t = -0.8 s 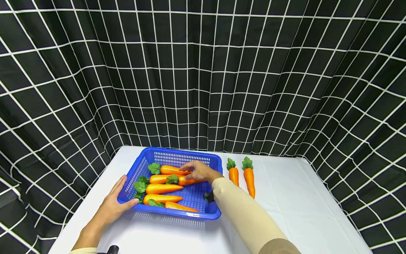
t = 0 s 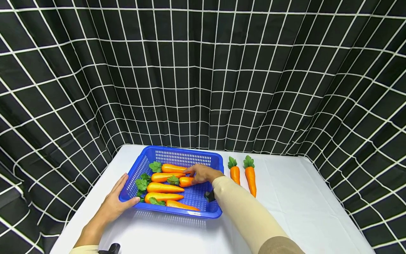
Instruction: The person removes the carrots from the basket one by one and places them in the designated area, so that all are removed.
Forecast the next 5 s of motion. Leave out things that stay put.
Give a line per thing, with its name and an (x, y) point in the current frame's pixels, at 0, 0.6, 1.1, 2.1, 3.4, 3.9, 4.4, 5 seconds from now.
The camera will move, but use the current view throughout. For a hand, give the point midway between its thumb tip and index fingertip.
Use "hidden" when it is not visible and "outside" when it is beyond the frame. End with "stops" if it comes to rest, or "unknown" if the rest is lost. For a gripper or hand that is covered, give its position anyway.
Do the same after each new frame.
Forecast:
orange toy carrot with green leaves: (190, 182) (189, 186) (188, 181) (190, 157) (226, 135) (249, 132) (266, 134) (277, 136)
right hand: (191, 180) (189, 182) (187, 178) (193, 150) (235, 124) (259, 122) (276, 124) (287, 127)

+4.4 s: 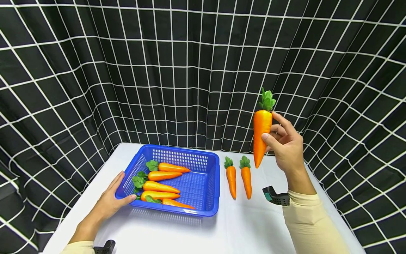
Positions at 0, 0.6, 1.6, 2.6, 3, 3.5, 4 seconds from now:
orange toy carrot with green leaves: (261, 133) (273, 136) (278, 138) (275, 148) (273, 152) (272, 158) (270, 166)
right hand: (272, 124) (283, 128) (288, 130) (284, 140) (282, 144) (280, 151) (278, 160)

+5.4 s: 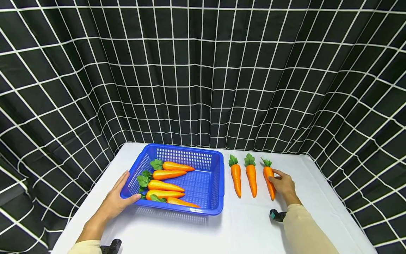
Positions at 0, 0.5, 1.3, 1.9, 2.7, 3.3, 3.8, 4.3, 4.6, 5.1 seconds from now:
right hand: (275, 174) (276, 175) (277, 175) (286, 167) (294, 145) (290, 138) (272, 133) (241, 130) (227, 132) (206, 139)

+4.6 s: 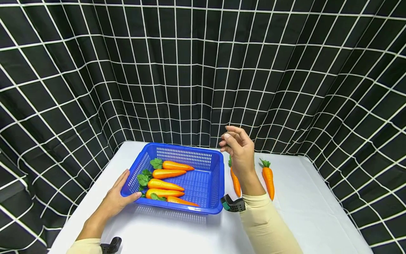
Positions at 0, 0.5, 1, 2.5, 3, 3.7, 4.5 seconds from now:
right hand: (229, 132) (208, 139) (191, 151) (173, 189) (175, 195) (178, 200) (177, 198)

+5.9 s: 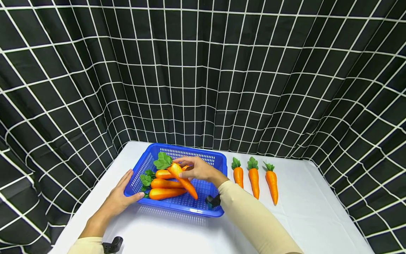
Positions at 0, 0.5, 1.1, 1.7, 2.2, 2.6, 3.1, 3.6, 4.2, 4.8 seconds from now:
orange toy carrot with green leaves: (182, 178) (187, 169) (196, 160) (206, 154) (217, 152) (229, 150) (246, 147) (268, 145) (294, 146) (311, 146)
right hand: (180, 169) (187, 158) (198, 148) (212, 140) (225, 138) (238, 136) (257, 133) (281, 131) (309, 134) (328, 134)

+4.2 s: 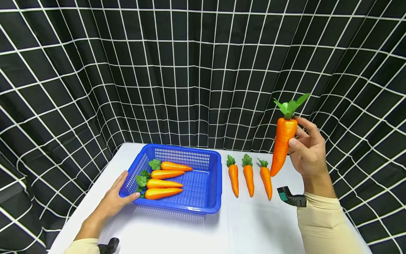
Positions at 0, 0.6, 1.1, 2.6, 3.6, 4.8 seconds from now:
orange toy carrot with green leaves: (283, 141) (300, 141) (307, 141) (297, 162) (289, 179) (286, 183)
right hand: (297, 128) (315, 128) (321, 130) (306, 152) (295, 169) (292, 175)

